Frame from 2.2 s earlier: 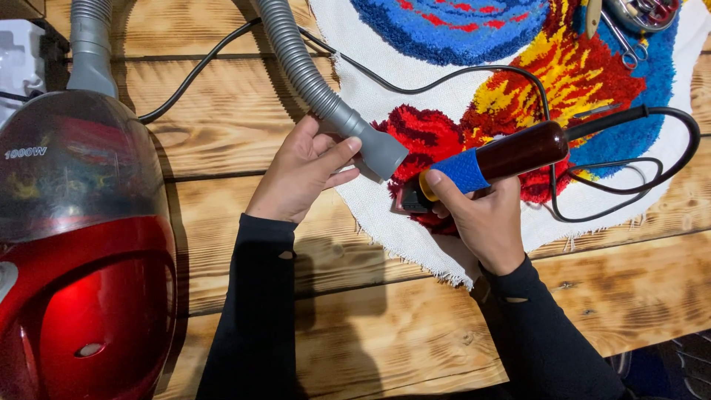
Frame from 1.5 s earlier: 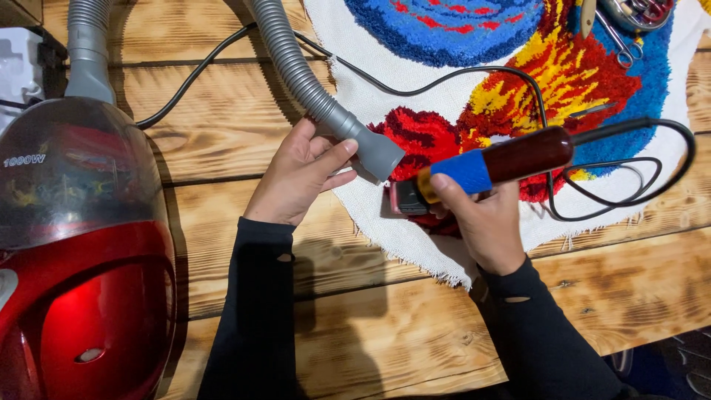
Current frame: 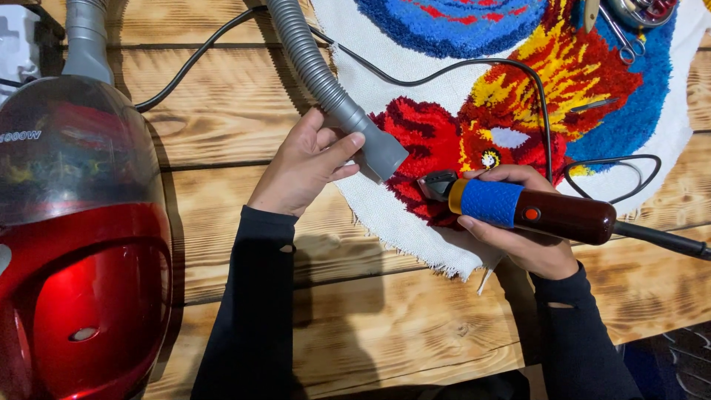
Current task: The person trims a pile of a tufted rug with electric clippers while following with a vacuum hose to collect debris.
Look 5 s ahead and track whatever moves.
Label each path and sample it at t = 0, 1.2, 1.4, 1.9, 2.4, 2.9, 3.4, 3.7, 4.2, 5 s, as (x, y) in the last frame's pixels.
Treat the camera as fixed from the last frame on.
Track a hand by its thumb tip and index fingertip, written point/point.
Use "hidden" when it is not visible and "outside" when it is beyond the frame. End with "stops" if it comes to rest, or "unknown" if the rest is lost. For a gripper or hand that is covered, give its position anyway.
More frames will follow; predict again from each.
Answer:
electric clippers with blue grip: (518, 207) (488, 238) (484, 238) (483, 249) (474, 252) (467, 250) (465, 252) (474, 257) (461, 256) (461, 256)
right hand: (464, 222)/(485, 179) (434, 238)/(466, 199) (431, 237)/(462, 198) (443, 249)/(468, 209) (437, 250)/(459, 213) (428, 248)/(454, 211) (423, 252)/(454, 212) (435, 253)/(466, 218) (424, 254)/(453, 217) (420, 249)/(454, 218)

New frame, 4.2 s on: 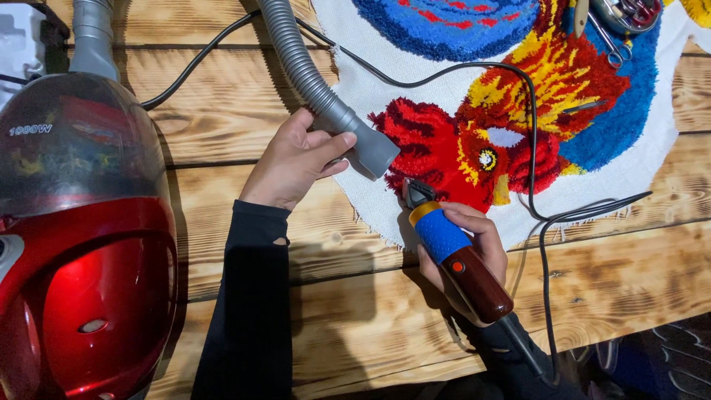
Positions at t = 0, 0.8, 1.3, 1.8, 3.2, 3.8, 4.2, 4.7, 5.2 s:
electric clippers with blue grip: (455, 253) (456, 253) (454, 262) (440, 259) (440, 263) (424, 248) (425, 242) (540, 213) (529, 197)
left hand: (349, 137)/(342, 115) (348, 136)/(341, 117) (348, 135)/(341, 116) (349, 136)/(342, 115) (348, 135)/(340, 114) (349, 136)/(341, 118) (348, 136)/(340, 115) (361, 141)/(355, 122) (358, 140)/(354, 119)
right hand: (420, 251)/(448, 215) (416, 247)/(449, 216) (423, 264)/(443, 230) (413, 262)/(432, 229) (410, 260)/(444, 235) (395, 244)/(427, 219) (393, 241)/(426, 213) (505, 217)/(536, 187) (488, 208)/(513, 171)

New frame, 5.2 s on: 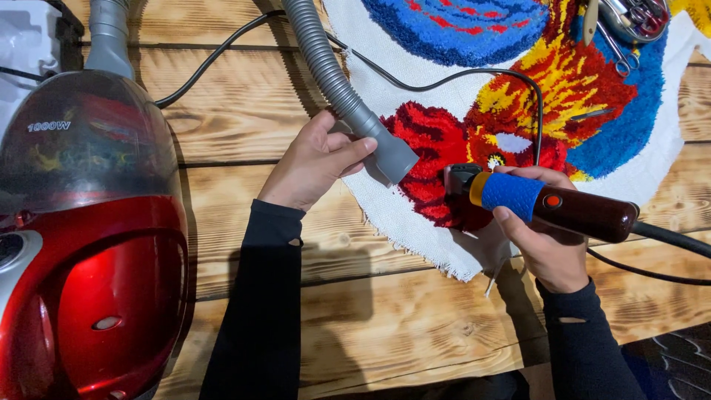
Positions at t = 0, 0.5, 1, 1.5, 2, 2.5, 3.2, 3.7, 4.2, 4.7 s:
electric clippers with blue grip: (539, 201) (526, 193) (523, 199) (507, 206) (505, 216) (530, 205) (514, 202) (499, 210) (499, 213) (494, 209)
right hand: (498, 211)/(524, 174) (487, 208)/(502, 170) (484, 213)/(502, 176) (470, 218)/(491, 180) (465, 225)/(488, 188) (489, 213)/(514, 179) (475, 214)/(495, 177) (461, 219)/(487, 185) (458, 217)/(489, 186) (454, 214)/(484, 184)

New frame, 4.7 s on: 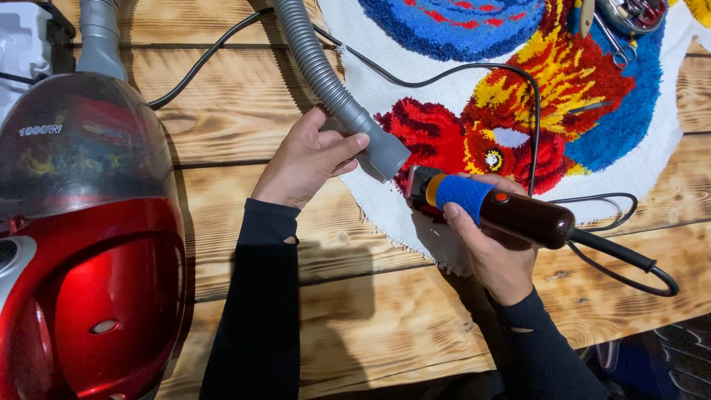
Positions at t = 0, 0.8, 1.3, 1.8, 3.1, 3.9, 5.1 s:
electric clippers with blue grip: (489, 206) (484, 198) (486, 199) (493, 192) (516, 175) (517, 171) (511, 175)
gray vacuum hose with nozzle: (325, 87) (328, 87) (326, 86) (326, 86) (346, 88) stops
left hand: (362, 138)/(353, 112) (361, 138)/(353, 114) (359, 135)/(351, 112) (359, 135)/(350, 117) (377, 138)/(370, 115) stops
right hand: (448, 211)/(478, 180) (443, 204)/(468, 172) (445, 205)/(473, 172) (453, 199)/(476, 169) (481, 183)/(491, 166) (481, 176)/(491, 170) (481, 177)/(489, 171)

